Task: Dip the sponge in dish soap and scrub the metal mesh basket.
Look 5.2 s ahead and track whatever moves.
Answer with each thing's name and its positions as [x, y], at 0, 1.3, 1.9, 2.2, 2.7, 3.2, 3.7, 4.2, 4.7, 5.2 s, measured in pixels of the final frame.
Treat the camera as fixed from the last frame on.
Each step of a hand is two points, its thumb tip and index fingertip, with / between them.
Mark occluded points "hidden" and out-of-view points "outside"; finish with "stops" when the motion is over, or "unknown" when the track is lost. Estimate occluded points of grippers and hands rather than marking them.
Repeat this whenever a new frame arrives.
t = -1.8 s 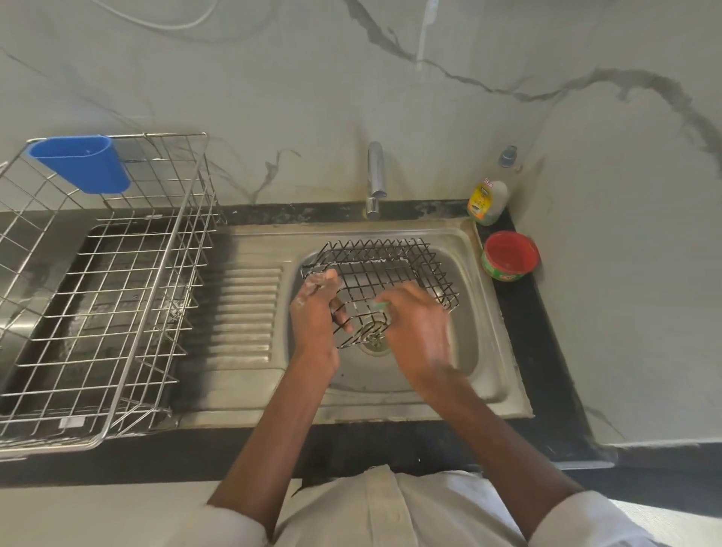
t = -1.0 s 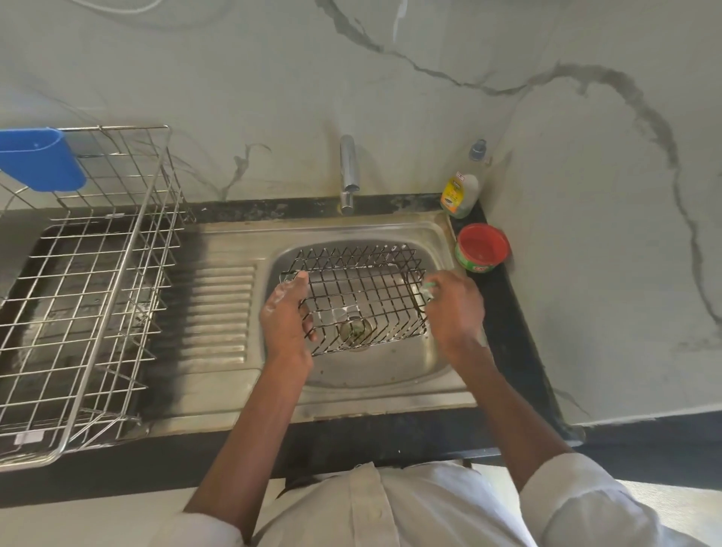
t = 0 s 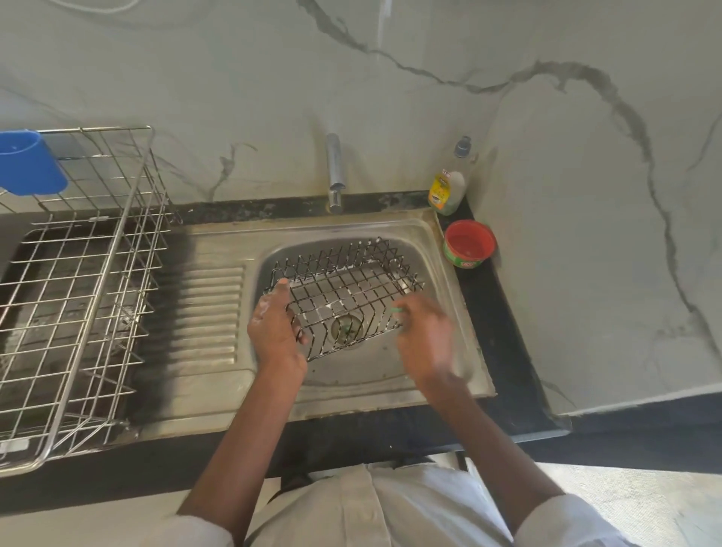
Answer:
black wire mesh basket: [342, 295] [357, 298] [364, 300] [358, 300] [360, 295] [372, 309] [368, 309] [362, 305] [370, 302] [373, 289]
small green sponge: [400, 311] [368, 296] [348, 297] [417, 294] [391, 297] [345, 306] [347, 319] [410, 317] [381, 291] [399, 290]
left hand: [291, 283]/[289, 294] [278, 270]/[316, 275] [287, 269]/[324, 279] [279, 268]/[317, 276] [281, 265]/[318, 272] [288, 274]/[323, 285] [293, 275]/[327, 285] [289, 277]/[321, 283] [294, 263]/[332, 276] [293, 251]/[331, 270]
right hand: [415, 322]/[400, 307] [376, 304]/[361, 293] [360, 300]/[344, 291] [434, 308]/[421, 289] [414, 312]/[400, 292] [359, 314]/[343, 306] [383, 328]/[362, 316] [421, 328]/[408, 310] [393, 297]/[376, 285] [354, 278]/[339, 274]

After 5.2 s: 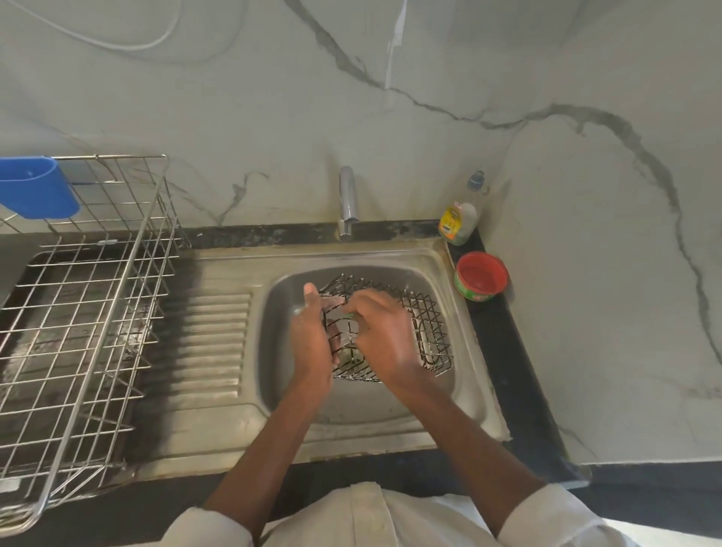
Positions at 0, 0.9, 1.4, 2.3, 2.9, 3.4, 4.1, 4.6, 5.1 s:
black wire mesh basket: [386, 328] [382, 343] [387, 350] [373, 345] [374, 352] [371, 352] [371, 350] [368, 347] [374, 355]
small green sponge: [412, 328] [441, 327] [456, 334] [415, 324] [422, 328] [437, 329] [345, 316] [347, 310] [379, 316]
left hand: [306, 287]/[342, 305] [307, 307]/[345, 314] [299, 311]/[339, 320] [300, 311]/[336, 318] [306, 313]/[331, 311] [286, 317]/[315, 315] [296, 309]/[318, 300] [308, 323]/[300, 309] [313, 330]/[309, 314]
right hand: [367, 315]/[351, 311] [440, 326]/[430, 315] [463, 337]/[452, 325] [421, 332]/[405, 314] [427, 335]/[410, 321] [453, 340]/[436, 324] [365, 322]/[346, 313] [365, 309]/[345, 306] [385, 321]/[369, 311]

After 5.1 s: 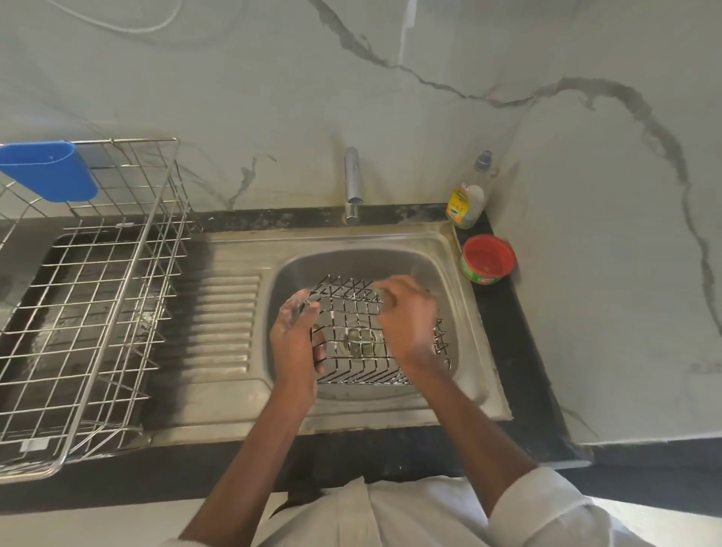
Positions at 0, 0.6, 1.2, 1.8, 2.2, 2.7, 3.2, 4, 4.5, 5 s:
black wire mesh basket: [375, 332] [364, 327] [382, 335] [383, 334] [376, 334] [375, 334] [380, 335] [369, 326] [360, 325] [351, 324]
small green sponge: [381, 294] [412, 295] [338, 296] [339, 287] [450, 303] [438, 300] [342, 275] [372, 316] [427, 330] [379, 299]
left hand: [316, 306]/[312, 291] [304, 303]/[303, 286] [320, 307]/[324, 293] [318, 306]/[318, 289] [311, 307]/[314, 289] [310, 306]/[313, 290] [304, 299]/[318, 287] [282, 296]/[306, 290] [284, 297]/[297, 283] [309, 293]/[313, 274]
right hand: [387, 300]/[371, 289] [417, 306]/[400, 290] [362, 295]/[347, 286] [365, 286]/[343, 280] [459, 313]/[448, 298] [451, 303]/[440, 294] [365, 280]/[346, 271] [377, 319]/[361, 308] [444, 341]/[428, 321] [387, 294]/[381, 281]

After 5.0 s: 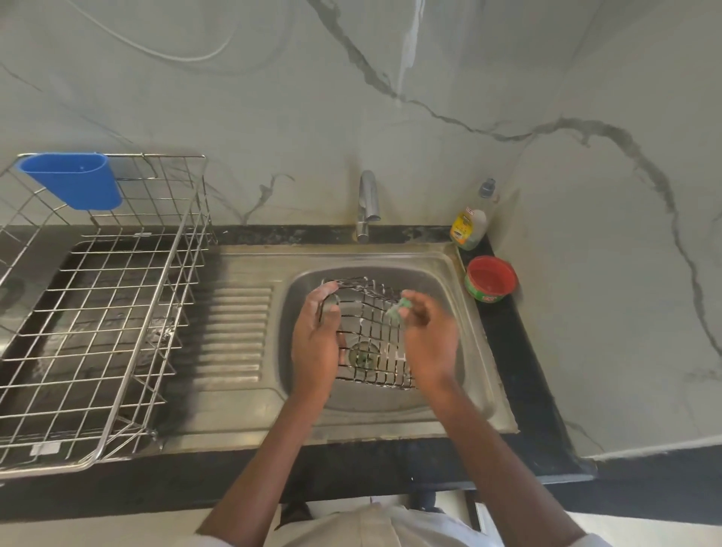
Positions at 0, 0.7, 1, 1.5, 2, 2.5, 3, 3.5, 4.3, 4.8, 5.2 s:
black wire mesh basket: [372, 332] [370, 316] [386, 324] [355, 323] [382, 312] [394, 296] [398, 299] [399, 302] [410, 305] [410, 310] [408, 313]
small green sponge: [398, 309] [409, 270] [385, 299] [406, 309] [343, 325] [340, 328] [337, 331] [324, 339] hidden hidden hidden
left hand: [334, 301]/[338, 283] [354, 297]/[357, 290] [330, 285]/[336, 312] [328, 322]/[307, 311] [311, 285]/[316, 293] [303, 281]/[322, 285] [302, 285]/[316, 287] [301, 289]/[316, 290] [317, 294]/[331, 294] stops
right hand: [406, 305]/[400, 292] [409, 274]/[398, 277] [387, 309]/[377, 306] [407, 308]/[404, 304] [345, 325]/[340, 325] [336, 343]/[324, 333] [332, 324]/[332, 325] [319, 346]/[320, 335] [324, 315]/[319, 308] [327, 311]/[320, 311] [329, 326]/[324, 331]

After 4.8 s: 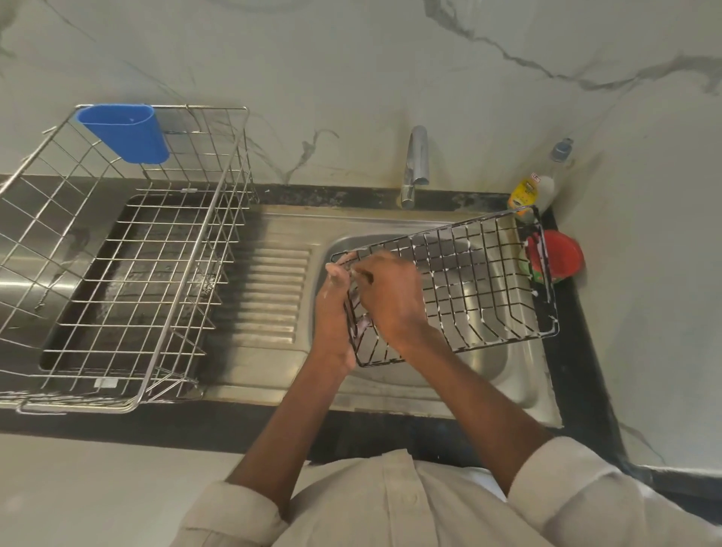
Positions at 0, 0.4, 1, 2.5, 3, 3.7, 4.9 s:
black wire mesh basket: [453, 289] [451, 291] [458, 288] [438, 277] [448, 273] [449, 294] [438, 293]
small green sponge: hidden hidden [352, 270] hidden hidden [368, 355] [399, 320]
left hand: [350, 261]/[371, 263] [348, 262]/[367, 263] [327, 271]/[378, 298] [324, 258]/[358, 273] [338, 248]/[360, 255] [361, 262]/[370, 270] [386, 262]/[364, 247]
right hand: [362, 281]/[355, 281] [364, 297]/[358, 302] [352, 276]/[353, 268] [370, 324]/[365, 328] [372, 315]/[362, 311] [379, 347]/[368, 348] [417, 314]/[405, 312]

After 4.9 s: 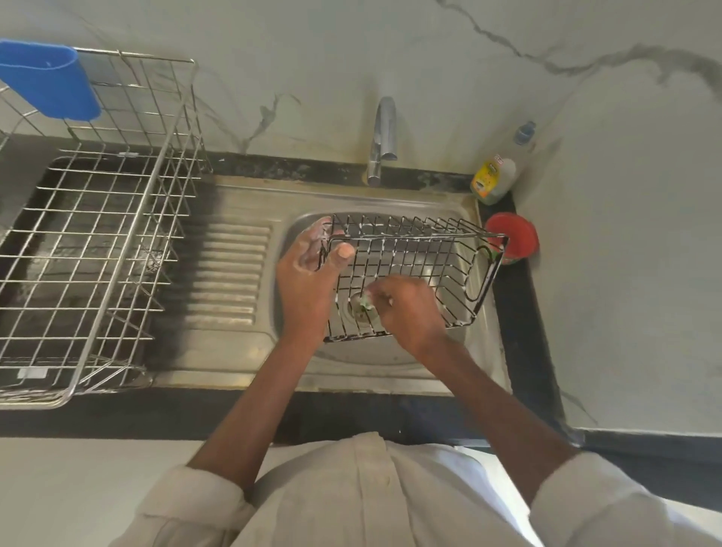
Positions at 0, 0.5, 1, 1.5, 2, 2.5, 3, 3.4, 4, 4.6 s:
black wire mesh basket: [404, 273] [400, 270] [397, 277] [398, 268] [387, 273] [374, 281] [394, 286] [385, 279] [400, 270] [402, 281]
small green sponge: [364, 300] [361, 306] [396, 305] [400, 290] [376, 280] [352, 270] [323, 258] [323, 252] [323, 244] [332, 252]
left hand: [352, 241]/[329, 224] [345, 241]/[321, 219] [350, 250]/[324, 226] [351, 239]/[324, 216] [354, 236]/[327, 212] [324, 236]/[301, 220] [287, 245]/[320, 260] [289, 242]/[319, 258] [284, 242]/[328, 255] [299, 241]/[325, 251]
right hand: [382, 294]/[370, 293] [372, 305]/[367, 303] [406, 296]/[396, 295] [419, 301]/[400, 295] [443, 314]/[430, 318] [431, 309]/[419, 310] [324, 263]/[320, 261] [319, 324]/[311, 307] [325, 254]/[330, 249] [329, 259]/[330, 254]

